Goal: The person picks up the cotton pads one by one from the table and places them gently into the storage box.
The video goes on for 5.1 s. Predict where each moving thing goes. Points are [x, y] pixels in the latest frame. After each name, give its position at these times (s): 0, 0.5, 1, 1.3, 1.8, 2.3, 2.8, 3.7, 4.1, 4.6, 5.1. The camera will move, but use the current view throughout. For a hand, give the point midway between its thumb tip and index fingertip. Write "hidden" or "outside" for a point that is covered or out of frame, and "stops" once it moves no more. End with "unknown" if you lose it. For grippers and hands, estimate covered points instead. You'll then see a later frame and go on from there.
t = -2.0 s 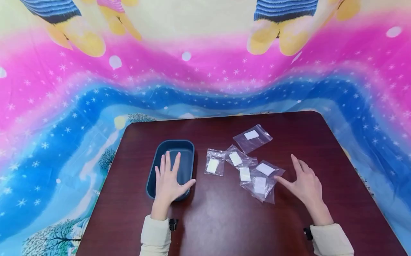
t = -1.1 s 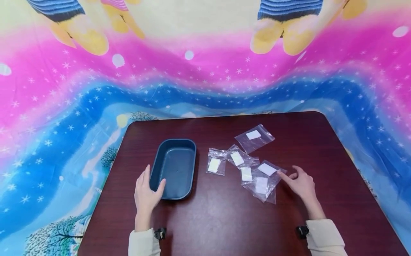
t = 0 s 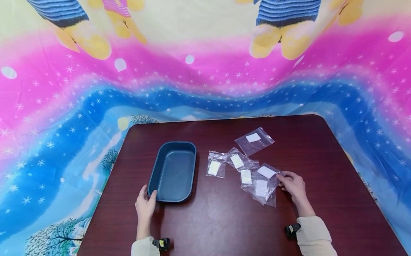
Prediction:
large clear bag with white cotton pad: [264, 178] [265, 178] [269, 176] [270, 172] [264, 165] [254, 158] [241, 150] [216, 147] [204, 148] [190, 152] [181, 156]
right hand: [282, 174] [283, 171] [285, 165] [286, 162] [281, 155] [269, 147] [257, 139] [228, 134] [215, 135] [199, 139] [187, 142]

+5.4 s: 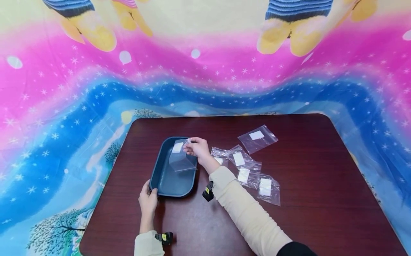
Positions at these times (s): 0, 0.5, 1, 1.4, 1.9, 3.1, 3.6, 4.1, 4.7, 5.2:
large clear bag with white cotton pad: [181, 156] [182, 162] [174, 163] stops
right hand: [188, 142] [188, 153] [192, 152] [196, 150] [208, 146] [224, 152] [224, 155] [223, 159] [224, 160] [217, 148]

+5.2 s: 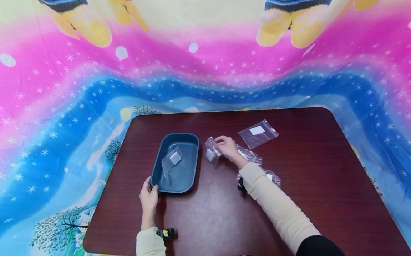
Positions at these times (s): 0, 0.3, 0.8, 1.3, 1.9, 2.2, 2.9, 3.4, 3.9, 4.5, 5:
small clear bag with white cotton pad: [212, 152] [210, 148] [194, 140] [173, 136] [185, 148] [181, 155] [184, 162] stops
right hand: [217, 144] [215, 139] [198, 130] [179, 129] [189, 143] [185, 148] [191, 148] [198, 149] [212, 151] [237, 149] [246, 154]

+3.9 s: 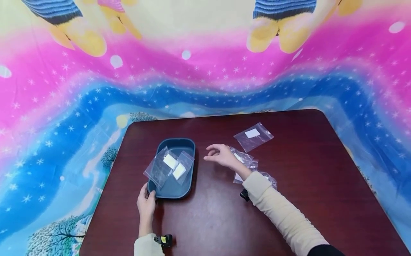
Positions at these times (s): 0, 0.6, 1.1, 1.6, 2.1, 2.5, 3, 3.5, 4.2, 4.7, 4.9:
small clear bag with white cotton pad: [241, 159] [241, 159] [241, 159] [230, 161] [233, 160] [232, 158] [232, 153] [226, 150] [209, 146] [191, 148] [186, 150]
right hand: [207, 155] [232, 152] [241, 157] [242, 161] [245, 160] [245, 156] [245, 150] [238, 148] [220, 144] [203, 146] [197, 148]

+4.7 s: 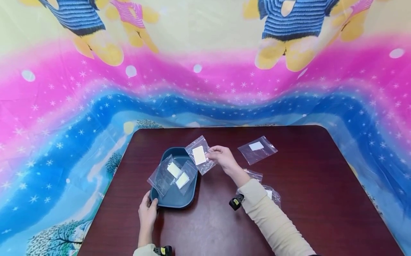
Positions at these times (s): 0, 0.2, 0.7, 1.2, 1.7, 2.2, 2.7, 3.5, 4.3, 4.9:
small clear bag with white cotton pad: [200, 155] [194, 157] [182, 168] [178, 174] [183, 175] [184, 179] stops
right hand: [209, 154] [203, 156] [188, 166] [184, 172] [191, 168] [200, 168] [212, 167] [236, 167] [255, 169] [260, 173]

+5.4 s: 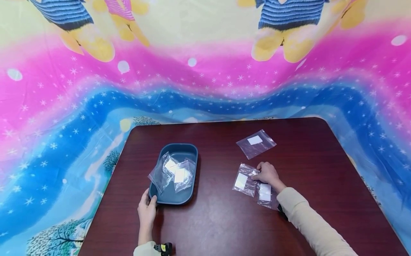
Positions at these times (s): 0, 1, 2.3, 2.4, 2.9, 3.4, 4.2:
small clear bag with white cotton pad: [246, 180] [254, 168] [222, 156] [219, 156] [202, 157] [189, 159] [178, 170]
right hand: [257, 175] [264, 163] [231, 149] [228, 149] [211, 150] [197, 152] [185, 163]

